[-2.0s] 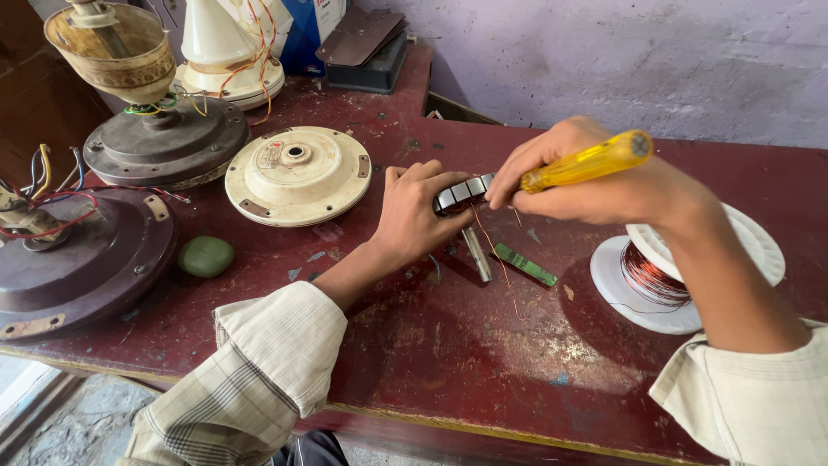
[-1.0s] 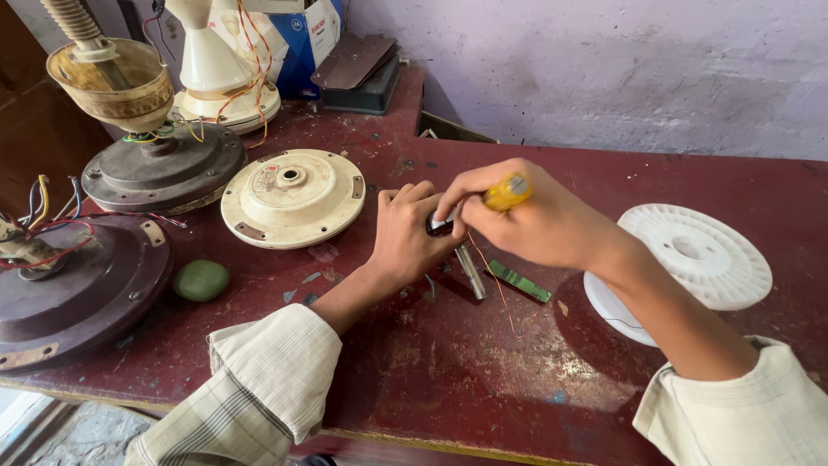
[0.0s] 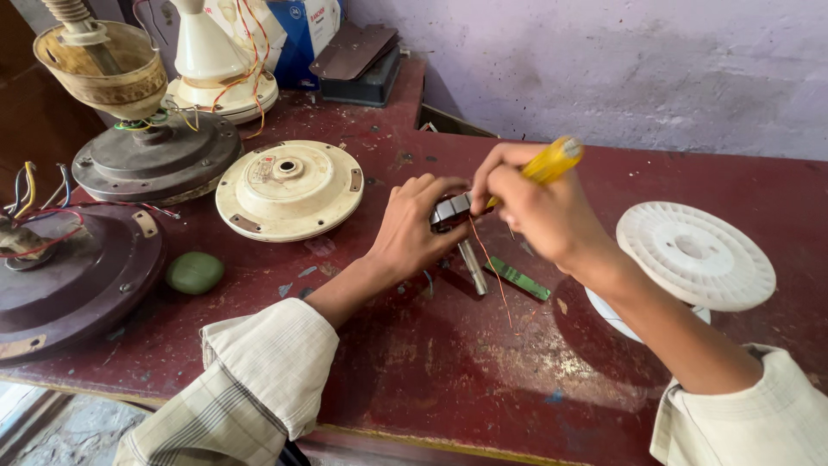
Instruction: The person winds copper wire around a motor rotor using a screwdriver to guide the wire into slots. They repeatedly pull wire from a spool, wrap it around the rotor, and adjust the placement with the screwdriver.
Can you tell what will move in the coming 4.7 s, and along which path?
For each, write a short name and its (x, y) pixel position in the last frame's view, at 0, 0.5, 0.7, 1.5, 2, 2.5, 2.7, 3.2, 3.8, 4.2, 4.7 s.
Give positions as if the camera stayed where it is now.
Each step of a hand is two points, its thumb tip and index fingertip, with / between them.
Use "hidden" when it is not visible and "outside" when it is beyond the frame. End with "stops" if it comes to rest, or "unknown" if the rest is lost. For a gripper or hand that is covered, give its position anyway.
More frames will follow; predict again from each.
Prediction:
yellow-handled screwdriver: (543, 166) (550, 164) (471, 215) (446, 229) (630, 125) (536, 204) (524, 205) (536, 221) (559, 250) stops
slotted metal motor rotor with shaft: (452, 211) (454, 211) (460, 207) (487, 192) (466, 206) (475, 205) stops
strand of copper wire: (493, 268) (493, 268) (493, 268) (493, 268) (493, 268) (493, 268) (493, 268) (501, 271) (484, 193) (458, 263) (472, 269)
left hand: (464, 227)/(460, 191) (465, 227)/(460, 198) (463, 225)/(455, 199) (458, 228)/(456, 201) (466, 226)/(462, 185) (474, 227)/(467, 188) (472, 226)/(468, 187) (472, 225)/(467, 183) (476, 225)/(464, 171) (470, 229)/(456, 182) (464, 226)/(465, 181)
right hand: (491, 183)/(475, 199) (503, 196)/(486, 216) (453, 221)/(437, 232) (441, 231)/(425, 229) (548, 147)/(519, 167) (536, 209)/(549, 164) (537, 228)/(539, 183) (484, 254)/(521, 256) (493, 171)/(480, 174) (484, 283)/(457, 298) (532, 339)/(539, 336)

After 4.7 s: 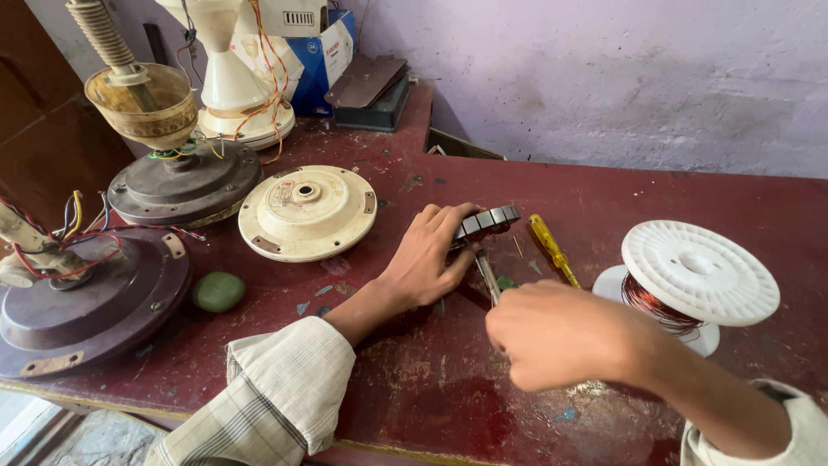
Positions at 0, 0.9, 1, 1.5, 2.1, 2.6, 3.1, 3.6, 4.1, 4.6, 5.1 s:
slotted metal motor rotor with shaft: (484, 224) (480, 226) (479, 225) (491, 226) (477, 235) (465, 240) stops
white spool of copper wire: (683, 287) (683, 287) (683, 287) (683, 287) (683, 287) (683, 287) (683, 287) (690, 289) (735, 275) (748, 278) (741, 278)
strand of copper wire: (484, 291) (521, 294) (511, 284) (464, 295) (519, 263) (542, 247) (572, 234) (533, 295) hidden hidden hidden
left hand: (473, 248)/(474, 205) (469, 256)/(476, 207) (468, 255)/(475, 204) (464, 253)/(478, 208) (482, 300)/(496, 285) (503, 259)/(478, 291) (515, 287)/(522, 229) (511, 328)/(486, 344) (504, 354)/(467, 361) (505, 337)/(481, 345) (518, 349)/(500, 329)
right hand: (542, 359)/(549, 356) (505, 220)/(506, 231) (502, 205)/(492, 212) (488, 340)/(485, 342) (566, 250)/(535, 259) (610, 233)/(595, 233) (648, 200)/(638, 204) (574, 271)/(563, 249) (624, 253)/(630, 240) (656, 255)/(661, 255) (506, 290)/(500, 291)

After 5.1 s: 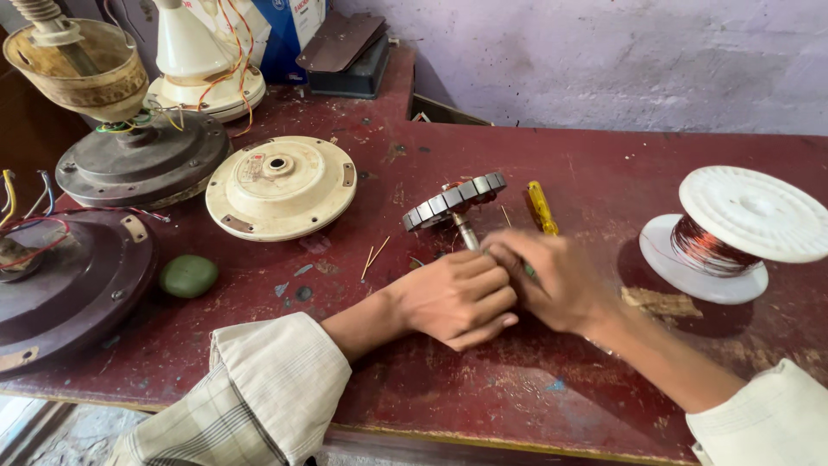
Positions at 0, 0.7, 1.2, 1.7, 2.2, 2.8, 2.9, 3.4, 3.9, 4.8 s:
slotted metal motor rotor with shaft: (454, 203) (471, 192) (469, 192) (468, 193) (473, 192) stops
strand of copper wire: hidden (470, 279) (473, 283) (518, 274) (521, 243) (508, 240) (506, 240) (504, 243) (502, 236) (513, 276)
left hand: (511, 318)/(492, 299) (460, 226)/(455, 176) (445, 233)/(454, 174) (450, 233)/(452, 175) (451, 237)/(451, 179) (452, 240)/(456, 176) (452, 240)/(456, 176) (453, 242)/(456, 180) (455, 244)/(456, 180) (461, 243)/(461, 175)
right hand: (498, 259)/(491, 260) (490, 252)/(493, 261) (481, 212)/(476, 215) (501, 192)/(511, 204) (509, 183)/(505, 194) (509, 173)/(510, 181) (508, 174)/(507, 181) (506, 173)/(508, 180) (509, 166)/(504, 176) (483, 231)/(471, 232)

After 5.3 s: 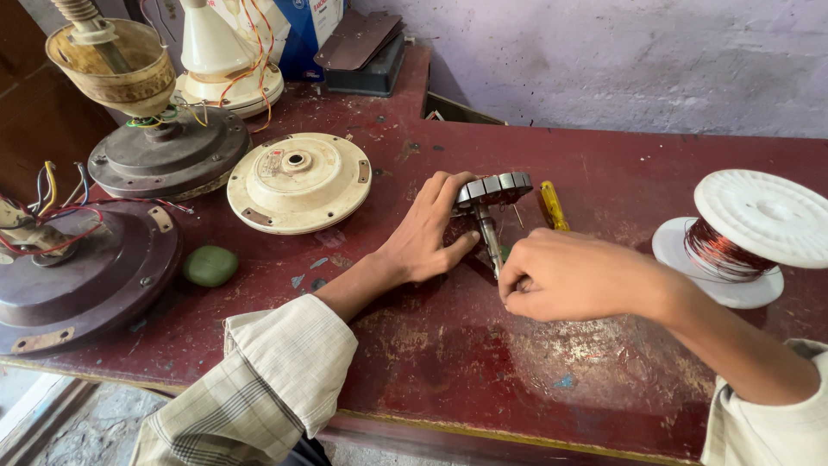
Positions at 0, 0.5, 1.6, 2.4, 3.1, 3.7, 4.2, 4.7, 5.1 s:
slotted metal motor rotor with shaft: (490, 192) (491, 193) (493, 188) (496, 186) (494, 189) (496, 191) (495, 188) (488, 184) (456, 198)
strand of copper wire: (492, 259) (500, 250) (483, 288) (489, 281) (489, 277) (488, 285) (502, 306) (512, 304) (491, 213)
left hand: (472, 239)/(472, 177) (471, 237)/(473, 178) (475, 220)/(474, 173) (475, 223)/(473, 175) (474, 223)/(470, 176) (475, 224)/(470, 177) (480, 235)/(502, 188) (477, 239)/(487, 188) (472, 221)/(465, 153)
right hand: (516, 302)/(518, 303) (524, 330)/(535, 330) (499, 223)/(499, 195) (495, 214)/(497, 213) (495, 215)/(494, 199) (497, 210)/(505, 203) (512, 211)/(501, 221) (525, 190)/(510, 199) (504, 201)/(497, 197)

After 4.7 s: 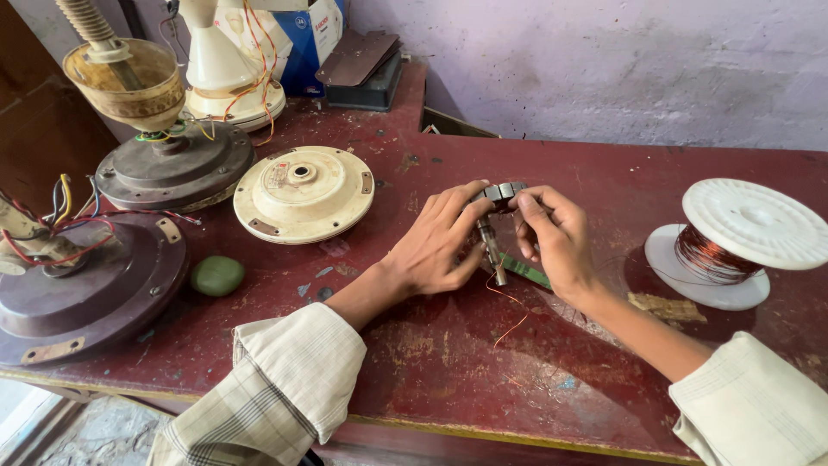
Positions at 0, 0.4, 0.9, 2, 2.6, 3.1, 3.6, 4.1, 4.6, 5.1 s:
slotted metal motor rotor with shaft: (495, 195) (467, 208) (474, 213) (474, 213) (474, 213) (474, 213) (474, 213) (474, 213) (474, 213) (479, 204)
strand of copper wire: (515, 311) (491, 224) (495, 264) (554, 222) (551, 240) (569, 238) (559, 262) (584, 296) (616, 342) hidden
left hand: (480, 248)/(490, 199) (476, 231)/(468, 166) (490, 270)/(497, 246) (512, 268)/(513, 226) (515, 268)/(499, 293) (519, 297)/(492, 302) (549, 291)/(538, 327) (543, 373)/(495, 367) (564, 384)/(571, 318) (461, 196)/(472, 187)
right hand: (525, 201)/(511, 209) (506, 212)/(499, 207) (501, 266)/(503, 278) (599, 213)/(581, 211) (586, 212)/(569, 215) (628, 192)/(611, 188) (583, 227)/(566, 218) (613, 214)/(589, 211) (631, 187)/(609, 162) (470, 228)/(465, 234)

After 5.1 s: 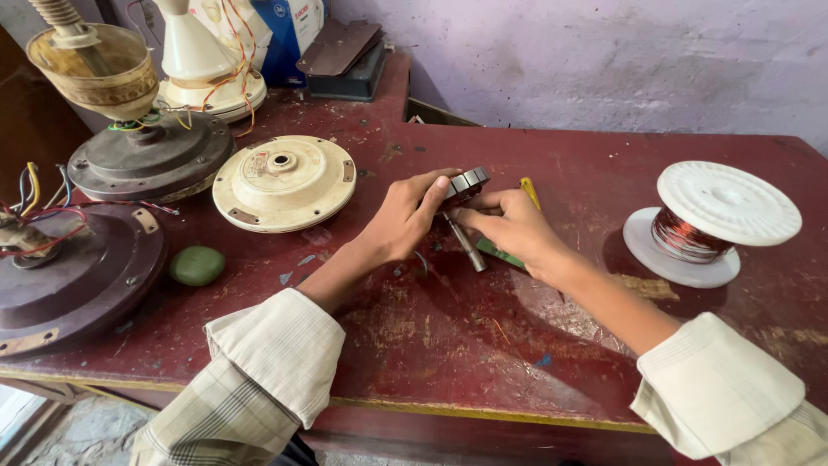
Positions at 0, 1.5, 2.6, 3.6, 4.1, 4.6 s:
left hand: (443, 180)/(455, 172) (460, 201)/(450, 184) (455, 206)/(441, 179) (458, 212)/(449, 179) (453, 206)/(442, 179) (447, 206)/(437, 180)
right hand: (454, 214)/(449, 220) (647, 240)/(641, 207) (675, 255)/(662, 218) (468, 229)/(471, 228) stops

